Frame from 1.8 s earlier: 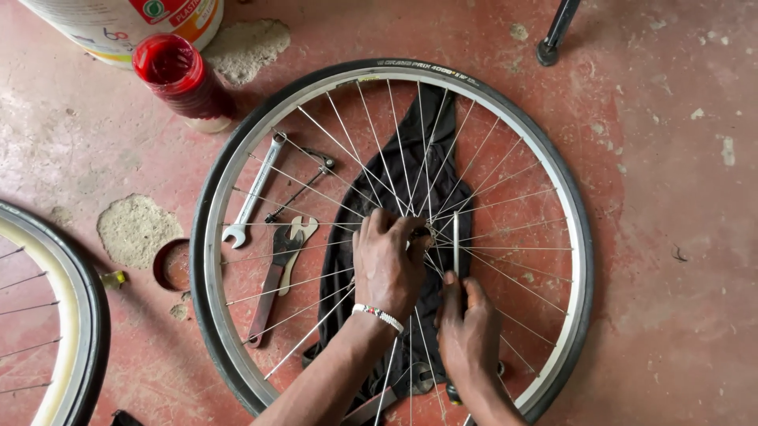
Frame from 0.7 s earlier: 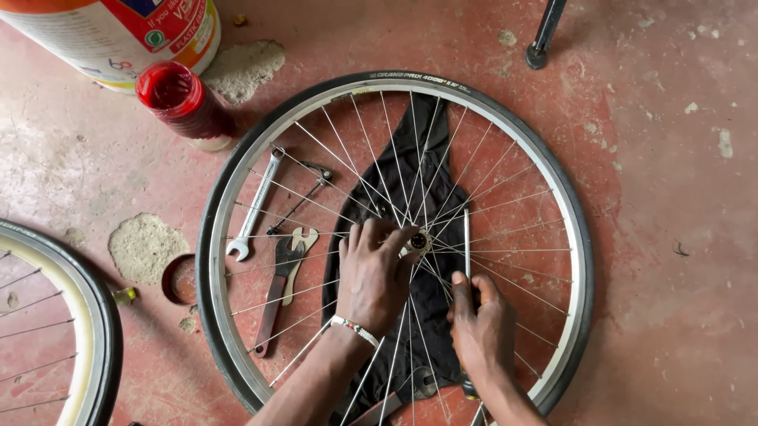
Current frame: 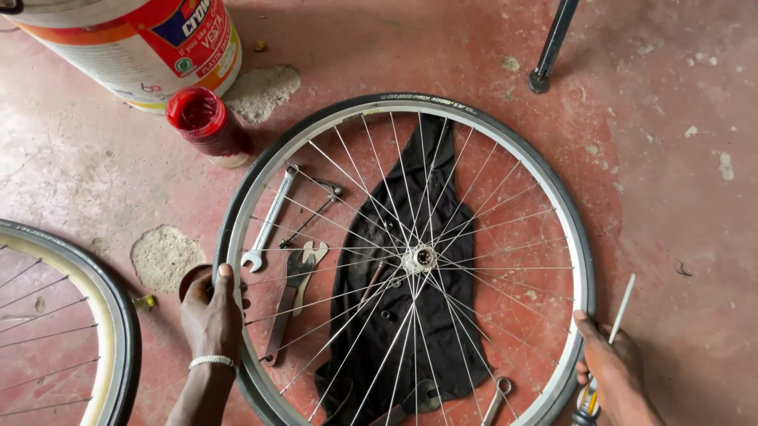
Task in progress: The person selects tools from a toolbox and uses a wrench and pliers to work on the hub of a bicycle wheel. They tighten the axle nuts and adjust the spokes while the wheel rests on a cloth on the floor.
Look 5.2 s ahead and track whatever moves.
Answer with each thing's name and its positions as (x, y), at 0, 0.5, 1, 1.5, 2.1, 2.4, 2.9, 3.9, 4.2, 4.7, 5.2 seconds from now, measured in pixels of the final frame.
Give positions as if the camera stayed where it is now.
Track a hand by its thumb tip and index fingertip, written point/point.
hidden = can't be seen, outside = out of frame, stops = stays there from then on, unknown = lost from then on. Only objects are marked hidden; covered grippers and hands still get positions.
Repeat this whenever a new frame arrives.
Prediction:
bicycle wheel with silver rim: (411, 265) (447, 178) outside (441, 262) (409, 272) (403, 263) stops
screwdriver with yellow and black handle: (604, 353) (699, 306) outside (727, 257) (613, 299) (555, 298) (437, 345) (430, 347) (428, 344) (431, 341) (455, 333)
left hand: (224, 268)/(229, 276) (145, 215)/(186, 226) outside/(137, 50) (113, 182)/(140, 158) (220, 263)/(211, 240) (341, 260)/(329, 239) (406, 282)/(399, 254) (411, 278)/(411, 258) (412, 275)/(409, 259) (410, 253)/(399, 254) (394, 230)/(388, 233)
right hand: (582, 317)/(581, 335) (719, 247)/(679, 274) outside (701, 232)/(673, 209) (608, 270)/(596, 288) (542, 284)/(549, 283) (428, 312)/(423, 344) (423, 311)/(419, 337) (420, 313)/(419, 336) (419, 302)/(416, 319) (450, 296)/(437, 326)

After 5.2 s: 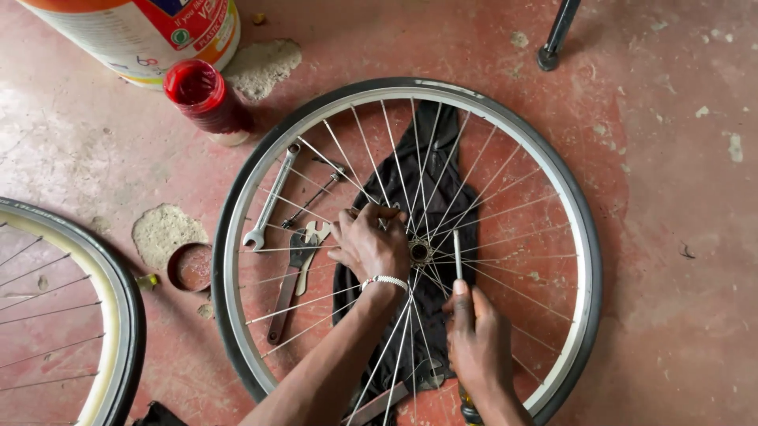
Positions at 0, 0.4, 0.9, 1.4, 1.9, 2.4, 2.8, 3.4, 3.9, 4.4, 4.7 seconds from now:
bicycle wheel with silver rim: (411, 254) (411, 254) (411, 254) (411, 254) (411, 254) (421, 250) (417, 256) (419, 259) (424, 257) (536, 169) outside
screwdriver with yellow and black handle: (464, 323) (470, 322) (598, 297) (620, 293) (606, 287) (599, 302) stops
left hand: (403, 219)/(397, 221) (407, 215)/(406, 212) (399, 240)/(390, 232) (387, 268)/(382, 243) (226, 265)/(186, 272) (212, 254)/(201, 270) (218, 256)/(200, 279) (221, 258)/(201, 277) (221, 256)/(199, 277) (199, 180)/(243, 220) (42, 55)/(148, 90)
right hand: (459, 286)/(446, 315) (468, 285)/(452, 315) (603, 272)/(590, 282) (622, 292)/(629, 285) (609, 280)/(605, 299) (614, 271)/(610, 299) (612, 269)/(600, 300) (608, 276)/(592, 300) (615, 275)/(596, 305) outside outside

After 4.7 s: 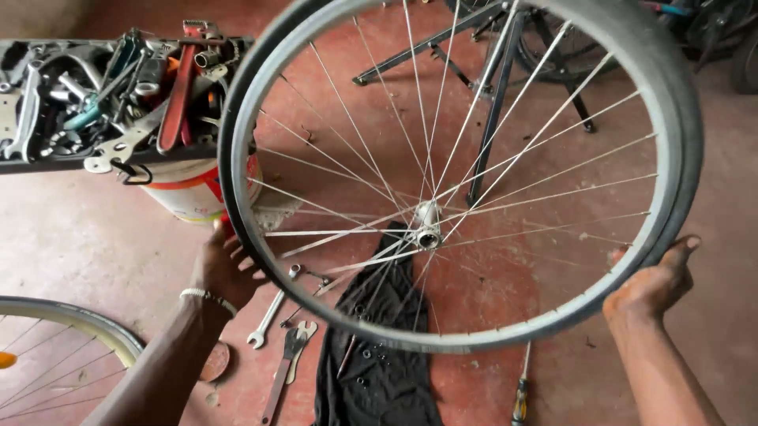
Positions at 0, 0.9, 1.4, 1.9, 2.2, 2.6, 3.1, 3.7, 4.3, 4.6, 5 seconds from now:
bicycle wheel with silver rim: (450, 178) (376, 348) (379, 347) (382, 346) stops
left hand: (217, 222)/(250, 232) (241, 317)/(247, 323) (260, 306)/(257, 328) (261, 306)/(258, 324) (262, 308)/(258, 325) (262, 307)/(259, 325) (263, 308)/(259, 324) (265, 307)/(259, 325) (265, 307)/(260, 324) (265, 308)/(259, 325) (272, 310)/(263, 322)
right hand: (699, 244)/(659, 238) (523, 347)/(516, 357) (516, 345)/(514, 367) (389, 341)/(392, 330) (379, 352)/(385, 337) (378, 351)/(382, 339) (386, 352)/(388, 343) (393, 366)/(392, 361) (398, 362)/(393, 334) (394, 356)/(387, 338) (403, 357)/(396, 346)

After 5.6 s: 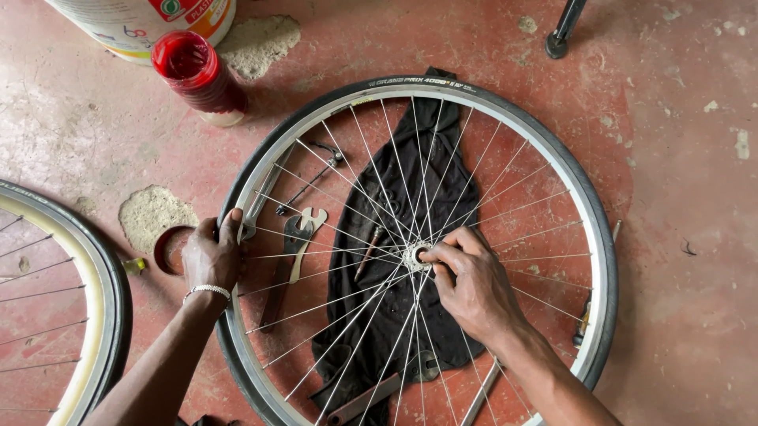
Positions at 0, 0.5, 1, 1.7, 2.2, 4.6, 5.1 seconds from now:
bicycle wheel with silver rim: (418, 258) (418, 257) (418, 257) (418, 257) (419, 257) (529, 233) hidden
right hand: (440, 270)/(426, 263) (440, 273)/(429, 260) (446, 312)/(441, 303) (438, 318)/(444, 307) (434, 292)/(448, 281) (722, 201)/(687, 229) unknown

